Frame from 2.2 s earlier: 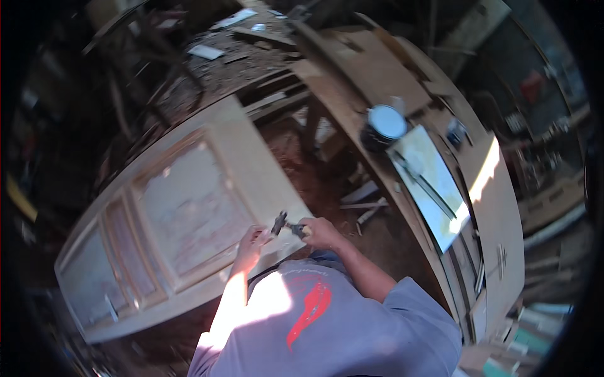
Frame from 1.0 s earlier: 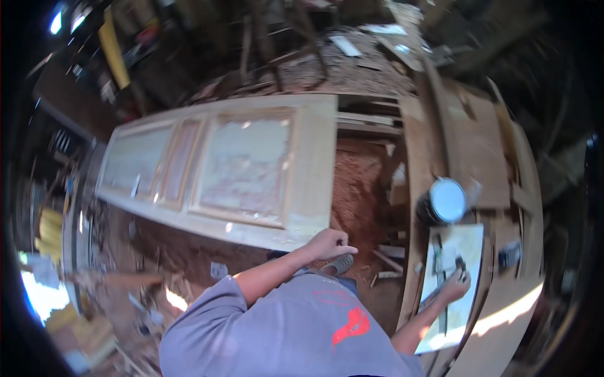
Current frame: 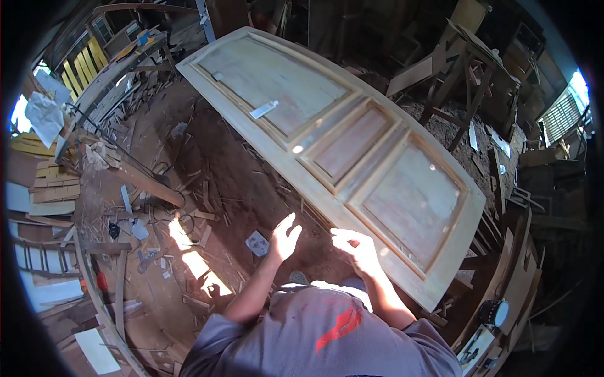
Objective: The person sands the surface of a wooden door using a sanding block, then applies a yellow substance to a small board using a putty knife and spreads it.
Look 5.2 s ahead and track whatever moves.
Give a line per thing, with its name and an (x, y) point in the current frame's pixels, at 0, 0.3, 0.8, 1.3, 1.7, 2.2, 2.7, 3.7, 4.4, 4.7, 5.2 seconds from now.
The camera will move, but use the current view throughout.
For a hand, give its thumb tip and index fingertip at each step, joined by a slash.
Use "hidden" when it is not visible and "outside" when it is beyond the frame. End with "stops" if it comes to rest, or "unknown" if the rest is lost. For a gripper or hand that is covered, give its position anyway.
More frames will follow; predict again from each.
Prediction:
white tube: (264, 109) (264, 109) (264, 109) (251, 95) (231, 76) (225, 71) (226, 69) (220, 82) (230, 147) (238, 196) (264, 256)
small pale sanding block: (218, 76) (218, 76) (218, 76) (218, 76) (220, 79) (220, 72) (224, 74) (218, 85) (223, 145) (227, 188) (256, 246)
left hand: (297, 226)/(292, 214) (284, 209)/(282, 214) (236, 146)/(236, 146) (215, 85)/(211, 78) (219, 85)/(218, 73) (220, 75)/(222, 72) (208, 69)/(210, 70) (213, 84)/(219, 86) (226, 128)/(234, 130) (267, 130)/(279, 123) (280, 136)/(301, 126)
right hand: (339, 242)/(335, 233) (325, 198)/(327, 198) (263, 125)/(271, 128) (254, 104)/(265, 97) (233, 84)/(235, 82) (230, 77)/(232, 75) (231, 72)/(233, 73) (218, 84)/(225, 88) (231, 146)/(238, 152) (238, 193)/(244, 203) (265, 253)/(272, 259)

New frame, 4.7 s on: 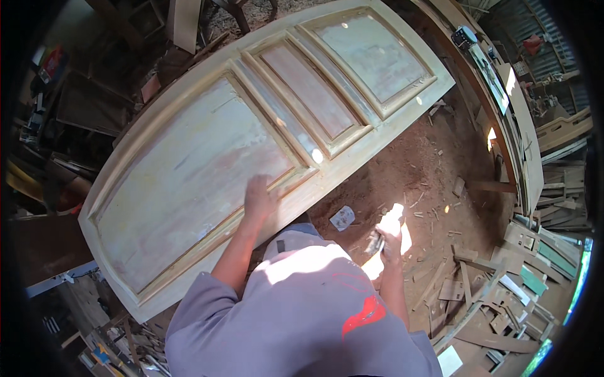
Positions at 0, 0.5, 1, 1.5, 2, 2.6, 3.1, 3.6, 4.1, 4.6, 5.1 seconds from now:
white tube: (387, 226) (428, 202) (473, 165) (503, 137) (500, 104) (493, 80) (496, 83) (496, 83) hidden hidden hidden
small pale sanding block: (376, 239) (424, 208) (471, 168) (501, 136) (498, 104) hidden hidden hidden hidden hidden hidden
left hand: (278, 193)/(269, 175) (284, 176)/(274, 147) (415, 136)/(410, 136) (468, 100)/(470, 98) (468, 80)/(465, 77) (478, 81)/(476, 79) (485, 76)/(479, 76) (434, 143)/(430, 137) (392, 191)/(384, 187) (333, 205)/(335, 204) (259, 229)/(268, 228)
right hand: (378, 227)/(387, 220) (424, 202)/(426, 196) (468, 162)/(469, 161) (499, 133)/(501, 135) (497, 99)/(499, 101) (493, 81)/(496, 81) (489, 73)/(485, 70) (466, 138)/(455, 129) (435, 135)/(435, 129) (383, 129)/(392, 127) (386, 131)/(379, 146)

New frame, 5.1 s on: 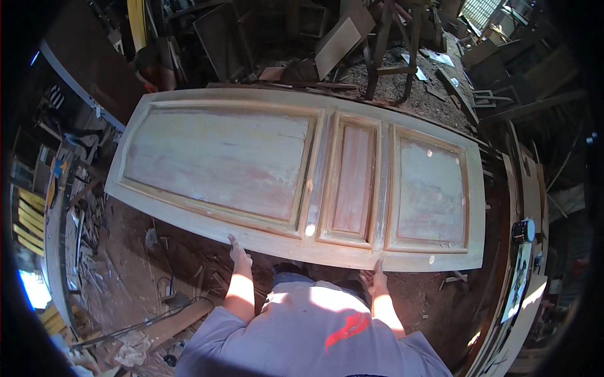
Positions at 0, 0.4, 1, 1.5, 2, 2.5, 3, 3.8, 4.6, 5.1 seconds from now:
wooden panel door: (307, 172) (307, 172) (307, 172) (307, 172) (319, 215) (328, 203) (351, 124) (351, 84) (350, 87) (354, 92)
left hand: (230, 232)/(238, 239) (228, 227)/(236, 233) (228, 236)/(235, 241) (218, 277)/(221, 277) (192, 298)/(192, 284) (149, 287)/(148, 261) (153, 141)/(126, 72) outside outside unknown
right hand: (382, 259)/(368, 266) (377, 254)/(369, 257) (378, 266)/(367, 270) (373, 315)/(366, 318) (375, 342)/(372, 335) (420, 346)/(426, 337) (541, 237)/(525, 233) unknown

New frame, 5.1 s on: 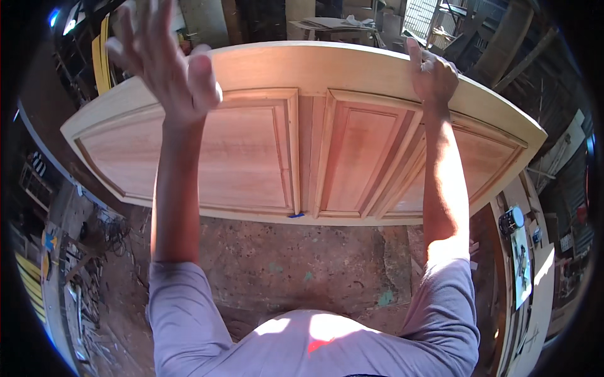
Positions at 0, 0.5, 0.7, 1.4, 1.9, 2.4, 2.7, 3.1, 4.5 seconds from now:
blue utility knife: (296, 215) (296, 215) (296, 215) (294, 217) (309, 244) (395, 266) (396, 272) (404, 302) (491, 280)
left hand: (242, 20)/outside (254, 22)/(239, 13) (262, 22)/(248, 38) (260, 21)/(246, 38) (262, 21)/(248, 37) (255, 24)/(244, 28) (249, 26)/(238, 30) (238, 29)/(237, 19) unknown
right hand: (409, 43)/(419, 53) (411, 36)/(423, 48) (416, 37)/(421, 43) (291, 216)/(295, 218) (306, 245)/(312, 245) (397, 259)/(396, 257) (393, 275)/(397, 269) (401, 304)/(400, 302) (491, 279)/(493, 275)

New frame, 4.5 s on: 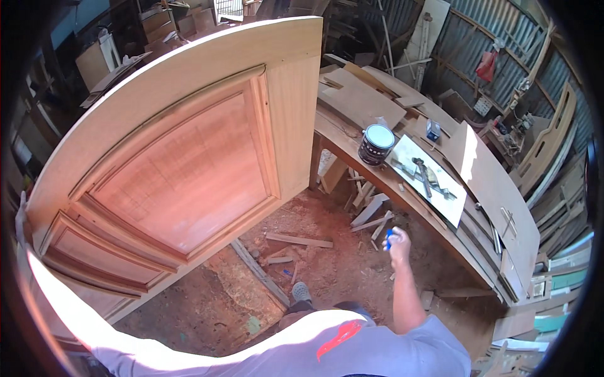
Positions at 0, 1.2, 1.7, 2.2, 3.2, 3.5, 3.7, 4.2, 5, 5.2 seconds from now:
wooden panel door: hidden (161, 188) (159, 217) (127, 253) (142, 282) (137, 286) (149, 304) (305, 283) (183, 252) (193, 249)
blue utility knife: (389, 239) hidden (404, 151) hidden hidden hidden hidden hidden hidden hidden
right hand: (389, 237)/(391, 229) (404, 155)/(408, 153) (311, 84)/(305, 78) (348, 74)/(333, 75) (426, 120)/(404, 116) (442, 92)/(418, 75) (439, 76)/(417, 47) (436, 90)/(420, 76) (442, 82)/(432, 83) (443, 82)/(435, 83)

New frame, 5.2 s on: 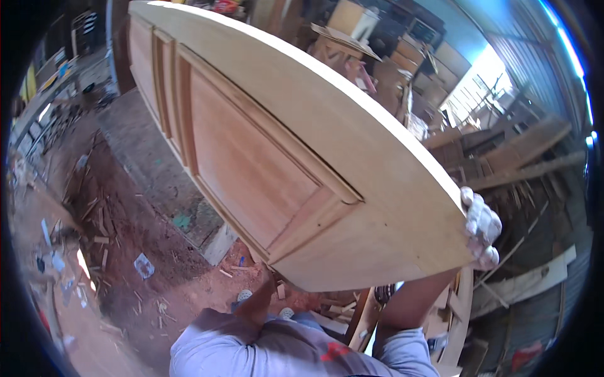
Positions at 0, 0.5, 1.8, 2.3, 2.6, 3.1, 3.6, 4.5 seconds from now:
wooden panel door: (241, 137) (235, 138) (238, 197) (227, 195) (221, 197) (224, 198) (221, 197) (224, 186)
left hand: (264, 256)/(278, 265) (272, 256)/(284, 262) (273, 293)/(283, 291) (264, 307)/(274, 306) (264, 306)/(273, 304) (276, 296)/(284, 295) (293, 283)/(301, 282) (280, 281)/(288, 280)
right hand: (485, 258)/(479, 252) (485, 263)/(478, 257) (493, 370)/(477, 352) (490, 361)/(474, 347) (491, 359)/(474, 346) (493, 349)/(478, 339) (495, 326)/(481, 319) (505, 274)/(487, 276)

